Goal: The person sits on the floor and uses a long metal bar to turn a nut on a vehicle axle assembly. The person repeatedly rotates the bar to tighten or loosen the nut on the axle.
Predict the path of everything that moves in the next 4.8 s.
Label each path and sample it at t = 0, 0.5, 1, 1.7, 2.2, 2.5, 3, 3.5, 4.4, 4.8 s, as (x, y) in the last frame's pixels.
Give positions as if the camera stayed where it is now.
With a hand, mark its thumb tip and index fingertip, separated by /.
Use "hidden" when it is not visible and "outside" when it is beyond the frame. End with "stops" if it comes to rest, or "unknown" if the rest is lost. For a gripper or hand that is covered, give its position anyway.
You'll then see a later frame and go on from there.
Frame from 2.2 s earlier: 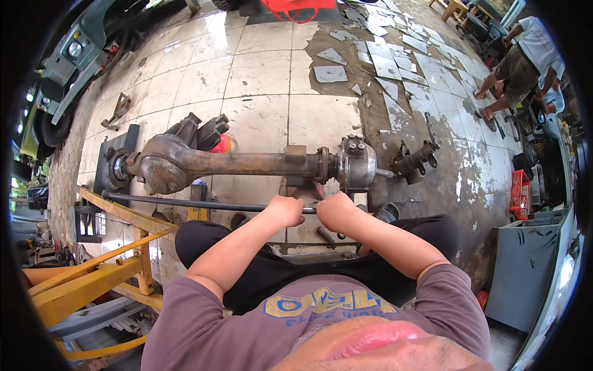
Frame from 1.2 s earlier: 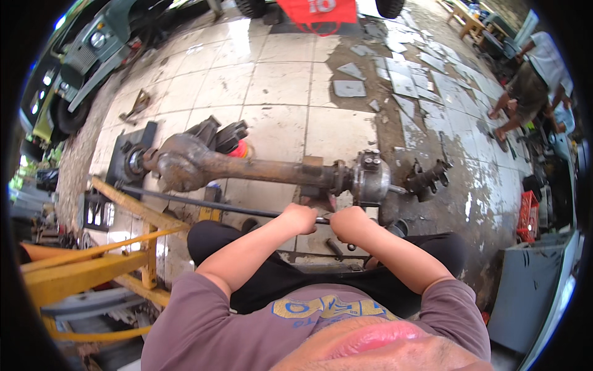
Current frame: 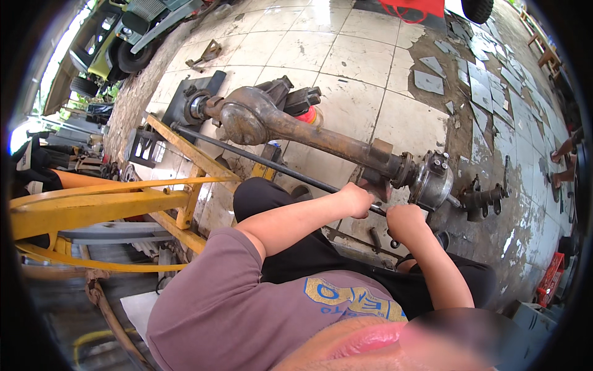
long dark metal bar: (283, 170) (283, 167) (283, 166) (282, 166) (284, 167) (286, 170) (297, 176) (298, 174) (286, 172) (287, 170)

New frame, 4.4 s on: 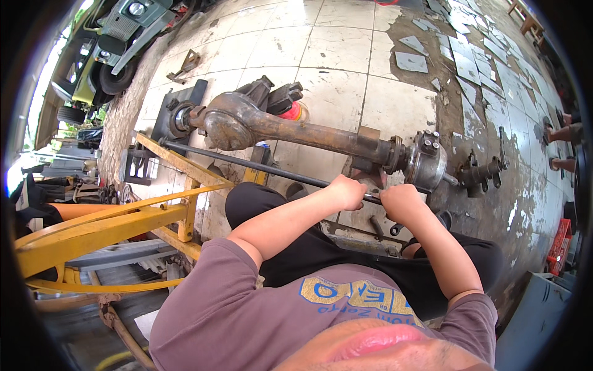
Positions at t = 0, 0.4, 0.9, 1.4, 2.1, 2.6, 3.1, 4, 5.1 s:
long dark metal bar: (276, 172) (278, 169) (278, 171) (278, 170) (279, 171) (285, 172) (284, 172) (284, 172) (294, 174)
left hand: (359, 206)/(354, 194) (358, 205)/(355, 194) (359, 207)/(354, 195) (358, 207)/(355, 194) (358, 206)/(354, 193) (358, 206)/(354, 193) (356, 205)/(353, 191) (358, 206)/(354, 193) (364, 192)/(357, 180)
right hand: (393, 206)/(391, 203) (392, 203)/(391, 204) (393, 204)/(393, 205) (391, 206)/(392, 206) (391, 206)/(390, 206) (388, 206)/(388, 206) (386, 206)/(385, 204) (390, 208)/(390, 206) (395, 198)/(389, 186)

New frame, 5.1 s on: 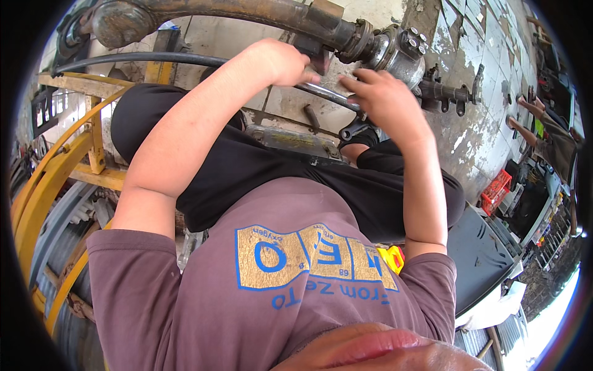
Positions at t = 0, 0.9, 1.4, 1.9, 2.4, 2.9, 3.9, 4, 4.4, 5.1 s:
long dark metal bar: (208, 60) (207, 60) (203, 60) (206, 60) (203, 59) (194, 59) stops
left hand: (306, 81)/(296, 65) (336, 95)/(333, 73) (327, 92)/(327, 72) (278, 88)/(277, 80) (279, 87)/(279, 80) (280, 89)/(278, 80) (283, 92)/(277, 79) (285, 92)/(279, 79) (281, 88)/(278, 78) (280, 86)/(280, 76)
right hand: (353, 96)/(345, 80) (361, 91)/(355, 82) (368, 106)/(346, 85) (350, 109)/(340, 91) (345, 106)/(341, 97) (345, 112)/(340, 99) (351, 107)/(347, 103) (345, 107)/(339, 101) (341, 104)/(336, 98) (341, 104)/(332, 97)

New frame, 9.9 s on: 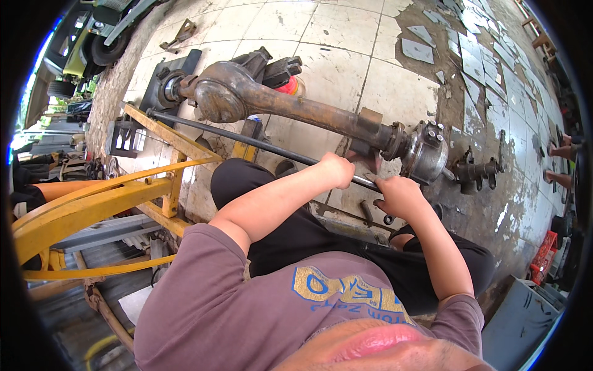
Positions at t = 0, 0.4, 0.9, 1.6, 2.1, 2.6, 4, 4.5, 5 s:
right hand: (380, 204)/(383, 190) (381, 205)/(385, 191) (381, 205)/(384, 191) (378, 204)/(385, 193) (378, 205)/(384, 192) (371, 200)/(383, 191) (388, 196)/(380, 187) (389, 196)/(378, 185) (379, 202)/(382, 192)

